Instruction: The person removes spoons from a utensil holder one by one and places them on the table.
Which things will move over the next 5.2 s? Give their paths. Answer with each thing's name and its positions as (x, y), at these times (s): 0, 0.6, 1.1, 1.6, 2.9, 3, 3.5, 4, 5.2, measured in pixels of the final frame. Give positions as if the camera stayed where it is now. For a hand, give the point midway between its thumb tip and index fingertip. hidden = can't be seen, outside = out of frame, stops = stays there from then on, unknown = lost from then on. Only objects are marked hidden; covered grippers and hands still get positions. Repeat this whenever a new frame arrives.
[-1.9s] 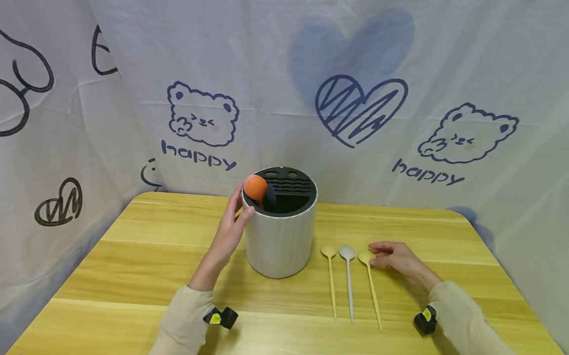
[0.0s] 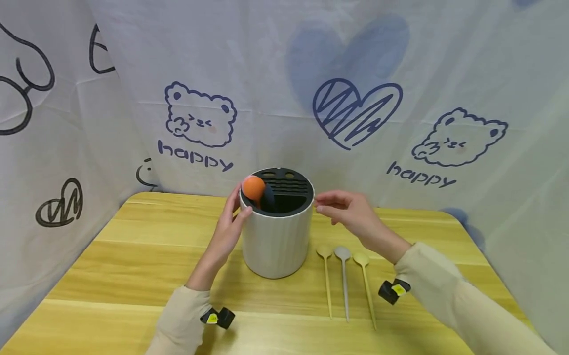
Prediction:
dark blue plastic spoon: (269, 195) (269, 195) (269, 195) (268, 196) (265, 200) (265, 201) (266, 199) (268, 191) (290, 140)
right hand: (312, 203) (286, 200) (275, 196) (269, 196) (268, 200) (268, 201) (268, 200) (271, 190) (292, 140)

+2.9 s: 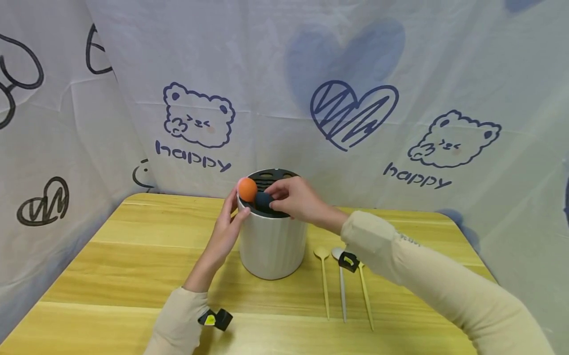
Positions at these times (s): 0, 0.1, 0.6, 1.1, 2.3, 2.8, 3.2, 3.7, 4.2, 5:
dark blue plastic spoon: (263, 200) (263, 201) (264, 199) (265, 191) (288, 140) (298, 132) (294, 174) (312, 196) (324, 217) (335, 228)
right hand: (266, 200) (266, 201) (266, 200) (269, 189) (291, 139) (300, 131) (298, 172) (314, 191) (322, 210) (331, 221)

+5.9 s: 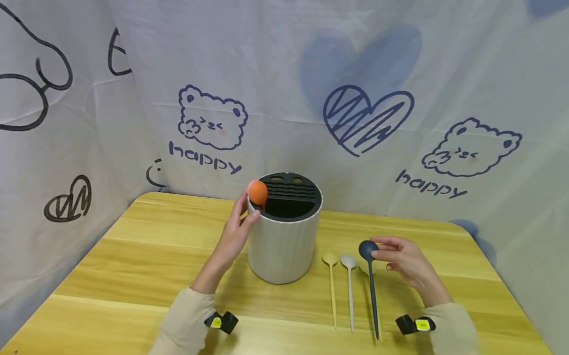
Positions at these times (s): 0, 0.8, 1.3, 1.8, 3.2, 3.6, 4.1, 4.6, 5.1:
dark blue plastic spoon: (368, 251) (383, 265) (392, 266) (395, 262) (394, 272) stops
right hand: (363, 242) (380, 256) (382, 257) (382, 257) (385, 259) (377, 242) (338, 221) (303, 188) (274, 177)

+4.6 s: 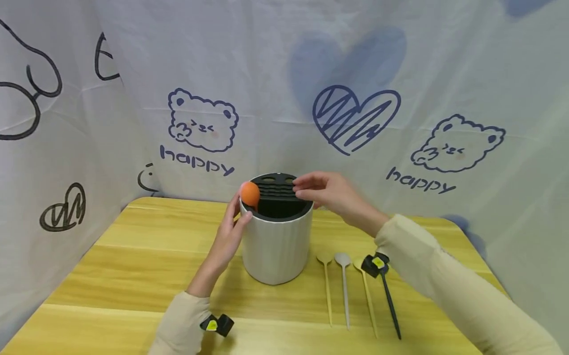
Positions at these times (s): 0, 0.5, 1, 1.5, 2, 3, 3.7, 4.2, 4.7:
orange plastic spoon: (250, 194) (250, 194) (250, 194) (250, 192) (254, 190) (274, 186) (282, 170) (282, 153) (290, 127)
right hand: (295, 188) (266, 178) (255, 184) (254, 189) (258, 188) (277, 183) (285, 168) (286, 153) (294, 127)

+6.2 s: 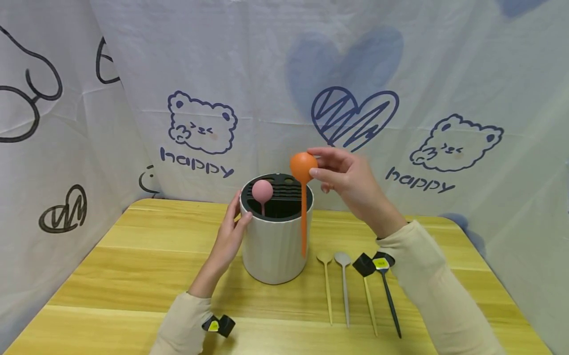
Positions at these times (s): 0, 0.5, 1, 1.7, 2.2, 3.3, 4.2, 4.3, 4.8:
orange plastic spoon: (303, 168) (313, 190) (320, 208) (338, 225) (352, 240) (394, 253) (398, 264) stops
right hand: (305, 164) (313, 185) (319, 201) (335, 218) (349, 231) (389, 244) (390, 255) stops

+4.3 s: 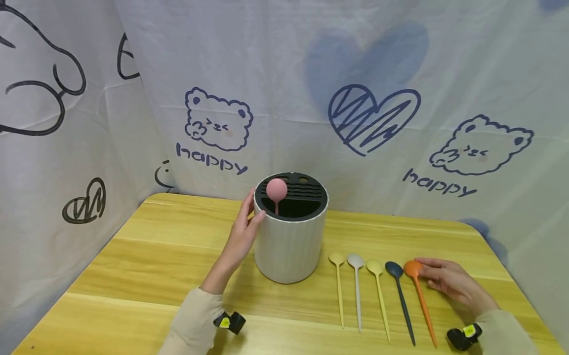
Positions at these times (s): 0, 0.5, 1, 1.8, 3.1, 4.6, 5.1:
right hand: (405, 260) (406, 262) (410, 251) (365, 223) (303, 174) (277, 185) (275, 187)

